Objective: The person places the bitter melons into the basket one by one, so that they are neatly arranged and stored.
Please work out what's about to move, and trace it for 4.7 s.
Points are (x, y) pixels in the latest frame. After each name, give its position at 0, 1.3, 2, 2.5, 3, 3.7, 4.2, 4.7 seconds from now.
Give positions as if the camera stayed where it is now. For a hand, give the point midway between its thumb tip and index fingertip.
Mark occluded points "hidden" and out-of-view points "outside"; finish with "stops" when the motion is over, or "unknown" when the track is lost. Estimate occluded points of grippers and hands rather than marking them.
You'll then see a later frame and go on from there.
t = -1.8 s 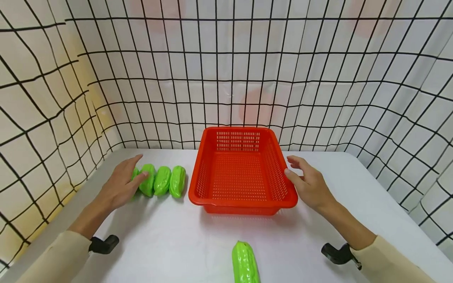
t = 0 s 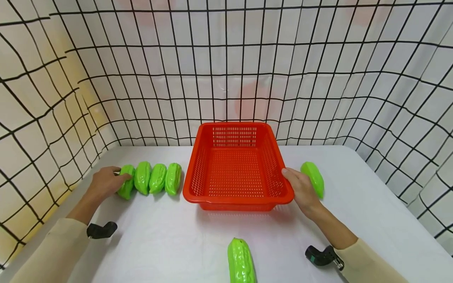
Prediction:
green bitter melon: (127, 182) (176, 132) (215, 128) (227, 132) (232, 140) (241, 143) (234, 144) (234, 144)
left hand: (127, 173) (179, 124) (219, 125) (230, 133) (238, 141) (243, 145) (245, 144) (244, 128)

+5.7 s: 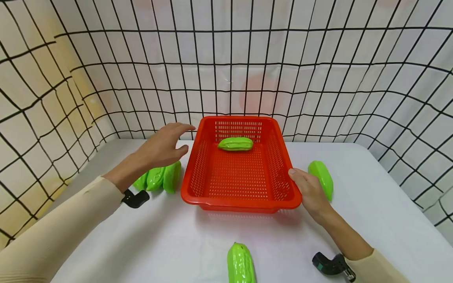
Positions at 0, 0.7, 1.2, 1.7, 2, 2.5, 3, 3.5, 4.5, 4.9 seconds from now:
green bitter melon: (141, 182) (141, 182) (142, 172) (141, 170) (142, 161) (156, 134) (195, 120) (226, 126) (236, 143) (238, 149)
left hand: (196, 138) (152, 153) (144, 166) (144, 166) (147, 157) (162, 128) (202, 118) (232, 127) (244, 143) (244, 148)

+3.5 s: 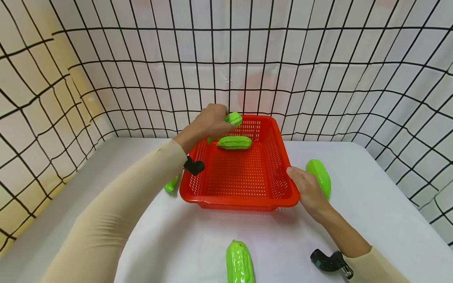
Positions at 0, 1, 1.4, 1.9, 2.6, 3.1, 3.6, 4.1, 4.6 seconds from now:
green bitter melon: (226, 125) (235, 142) (237, 148) (240, 151) (241, 151) (235, 153) stops
left hand: (232, 126) (244, 141) (244, 146) (244, 149) (246, 151) (244, 141) (224, 128) (193, 132) (167, 147)

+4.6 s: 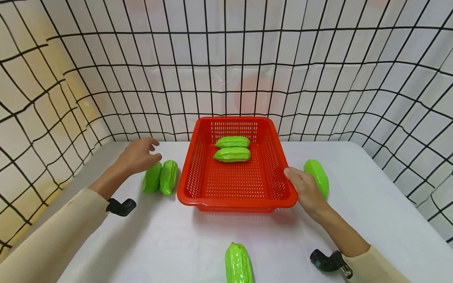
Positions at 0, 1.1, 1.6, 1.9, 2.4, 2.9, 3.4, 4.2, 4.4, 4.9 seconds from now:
green bitter melon: (152, 178) (152, 178) (152, 177) (149, 174) (158, 153) (193, 129) (216, 136) (237, 146) (240, 147) (241, 157)
left hand: (164, 150) (154, 168) (155, 168) (153, 163) (164, 142) (199, 120) (224, 128) (241, 148) (242, 152) (243, 159)

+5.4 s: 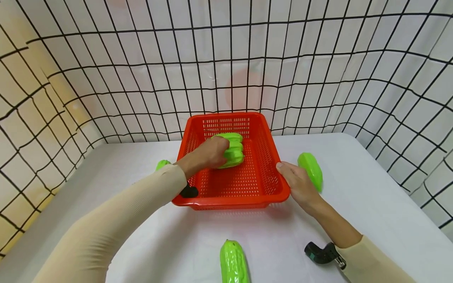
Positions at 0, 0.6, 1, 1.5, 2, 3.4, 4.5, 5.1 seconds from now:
green bitter melon: (163, 165) (163, 165) (163, 165) (163, 165) (163, 165) (155, 181) (151, 176) (150, 166)
left hand: (229, 156) (227, 157) (227, 155) (206, 137) (185, 140) (167, 167) (164, 165) (166, 154)

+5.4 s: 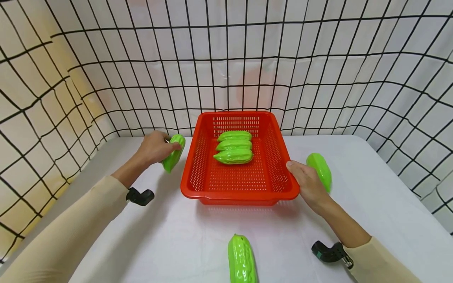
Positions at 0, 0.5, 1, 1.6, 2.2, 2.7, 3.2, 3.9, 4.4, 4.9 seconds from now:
green bitter melon: (174, 153) (178, 143) (193, 134) (212, 133) (231, 137) (238, 142) (238, 157) (235, 163) (233, 167) (233, 167)
left hand: (179, 144) (184, 135) (199, 125) (220, 125) (241, 131) (248, 141) (249, 156) (247, 163) (246, 168) (247, 167)

